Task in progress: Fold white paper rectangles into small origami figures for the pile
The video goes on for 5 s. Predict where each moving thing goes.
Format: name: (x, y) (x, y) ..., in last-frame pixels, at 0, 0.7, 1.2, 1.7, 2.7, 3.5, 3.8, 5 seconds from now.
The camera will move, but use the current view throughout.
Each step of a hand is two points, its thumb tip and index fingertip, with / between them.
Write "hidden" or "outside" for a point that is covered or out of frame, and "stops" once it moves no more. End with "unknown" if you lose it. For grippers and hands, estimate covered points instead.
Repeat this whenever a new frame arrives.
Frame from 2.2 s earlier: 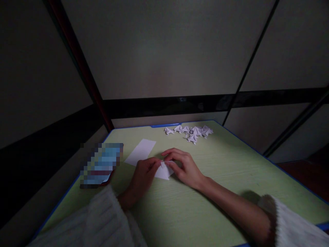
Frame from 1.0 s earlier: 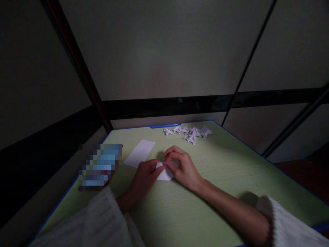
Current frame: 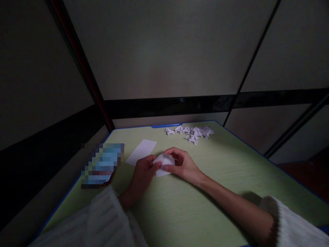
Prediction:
left hand: (163, 162)/(162, 166) (163, 164)/(167, 163) (156, 167)/(164, 164) (161, 167)/(168, 164) (163, 161)/(165, 152) (164, 165)/(168, 158) (161, 166)/(167, 162) (163, 159)/(162, 168)
right hand: (163, 167)/(165, 156) (165, 162)/(166, 161) (166, 161)/(166, 159) (165, 161)/(171, 163) (169, 154)/(167, 161) (168, 162)/(169, 166) (169, 159)/(171, 166) (164, 162)/(174, 171)

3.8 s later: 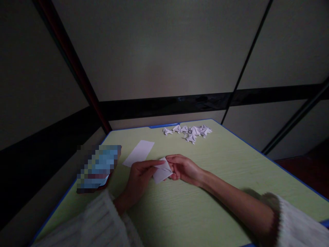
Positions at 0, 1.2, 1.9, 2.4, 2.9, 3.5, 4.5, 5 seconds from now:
partly folded white origami paper: (162, 170) (161, 169) (159, 167) (164, 171) (162, 170) (164, 172) (162, 172) (165, 179)
left hand: (158, 168)/(164, 163) (160, 160)/(160, 169) (159, 161)/(159, 167) (164, 168)/(162, 174) (161, 162)/(161, 166) (164, 167)/(164, 173) (165, 169)/(163, 173) (169, 174)/(163, 180)
right hand: (166, 160)/(168, 167) (161, 163)/(171, 172) (166, 166)/(162, 163) (164, 166)/(165, 167) (169, 166)/(166, 164) (164, 165)/(166, 165) (164, 164)/(168, 170) (163, 168)/(171, 176)

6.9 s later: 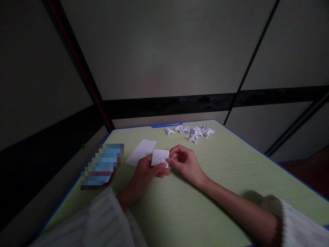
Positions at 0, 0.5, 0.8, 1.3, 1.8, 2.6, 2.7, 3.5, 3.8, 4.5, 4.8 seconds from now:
partly folded white origami paper: (160, 158) (161, 160) (161, 160) (161, 161) (161, 162) (161, 161) (161, 161) (160, 162) (159, 162) (161, 166) (163, 163)
left hand: (167, 163)/(167, 160) (168, 165)/(167, 161) (168, 165)/(167, 161) (169, 167)/(167, 162) (170, 167)/(168, 164) (165, 163)/(168, 161) (165, 162)/(167, 160) (166, 162)/(166, 164) (165, 162)/(165, 165) (167, 165)/(167, 172) (166, 160)/(169, 166)
right hand: (165, 161)/(170, 157) (166, 161)/(170, 154) (167, 158)/(171, 155) (166, 161)/(171, 156) (165, 162)/(168, 157) (167, 163)/(164, 162) (167, 164)/(162, 162) (168, 164)/(170, 164) (163, 165)/(168, 168) (164, 167)/(170, 175) (166, 165)/(173, 172)

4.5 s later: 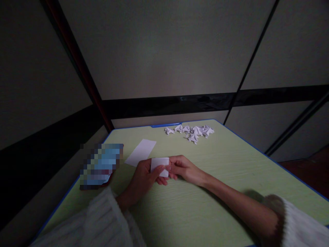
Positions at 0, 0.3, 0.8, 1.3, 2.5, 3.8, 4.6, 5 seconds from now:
partly folded white origami paper: (160, 166) (163, 163) (160, 162) (161, 164) (164, 170) (166, 171) (163, 168) (163, 168)
right hand: (164, 167)/(170, 176) (165, 165)/(173, 173) (160, 171)/(166, 176) (165, 167)/(170, 165) (169, 171)/(170, 171) (165, 163)/(171, 166) (164, 161)/(167, 162) (163, 161)/(170, 161)

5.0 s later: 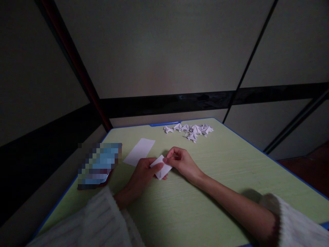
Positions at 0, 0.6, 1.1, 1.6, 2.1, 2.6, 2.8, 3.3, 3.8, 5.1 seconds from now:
partly folded white origami paper: (161, 167) (163, 172) (165, 165) (162, 165) (164, 173) (164, 174) (164, 175) (161, 169) (161, 167) (158, 166)
left hand: (165, 163)/(167, 169) (168, 168)/(167, 177) (168, 165)/(167, 167) (165, 166)/(164, 168) (166, 172)/(164, 178) (168, 175)/(166, 178) (169, 173)/(167, 179) (166, 167)/(165, 171) (167, 165)/(166, 169) (163, 163)/(161, 172)
right hand: (161, 159)/(168, 160) (161, 165)/(169, 170) (165, 156)/(170, 163) (166, 164)/(165, 158) (166, 170)/(165, 167) (170, 172)/(169, 173) (170, 172)/(169, 175) (167, 163)/(170, 163) (167, 165)/(170, 166) (162, 160)/(167, 164)

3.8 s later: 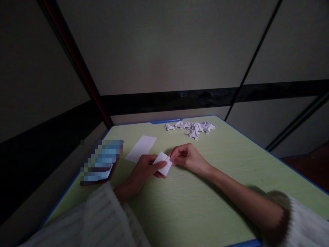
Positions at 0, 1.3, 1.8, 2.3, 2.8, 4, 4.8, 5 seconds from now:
partly folded white origami paper: (162, 164) (160, 163) (164, 170) (163, 169) (162, 163) (162, 157) stops
left hand: (169, 162)/(168, 166) (165, 160)/(163, 169) (171, 168)/(167, 174) (167, 166)/(167, 170) (167, 159)/(168, 164) (165, 157)/(166, 160) stops
right hand: (169, 162)/(172, 162) (164, 156)/(169, 160) (165, 162)/(171, 169) (166, 163)/(171, 167) (166, 157)/(171, 162) (164, 160)/(171, 154) (166, 160)/(167, 159) (167, 161)/(167, 160)

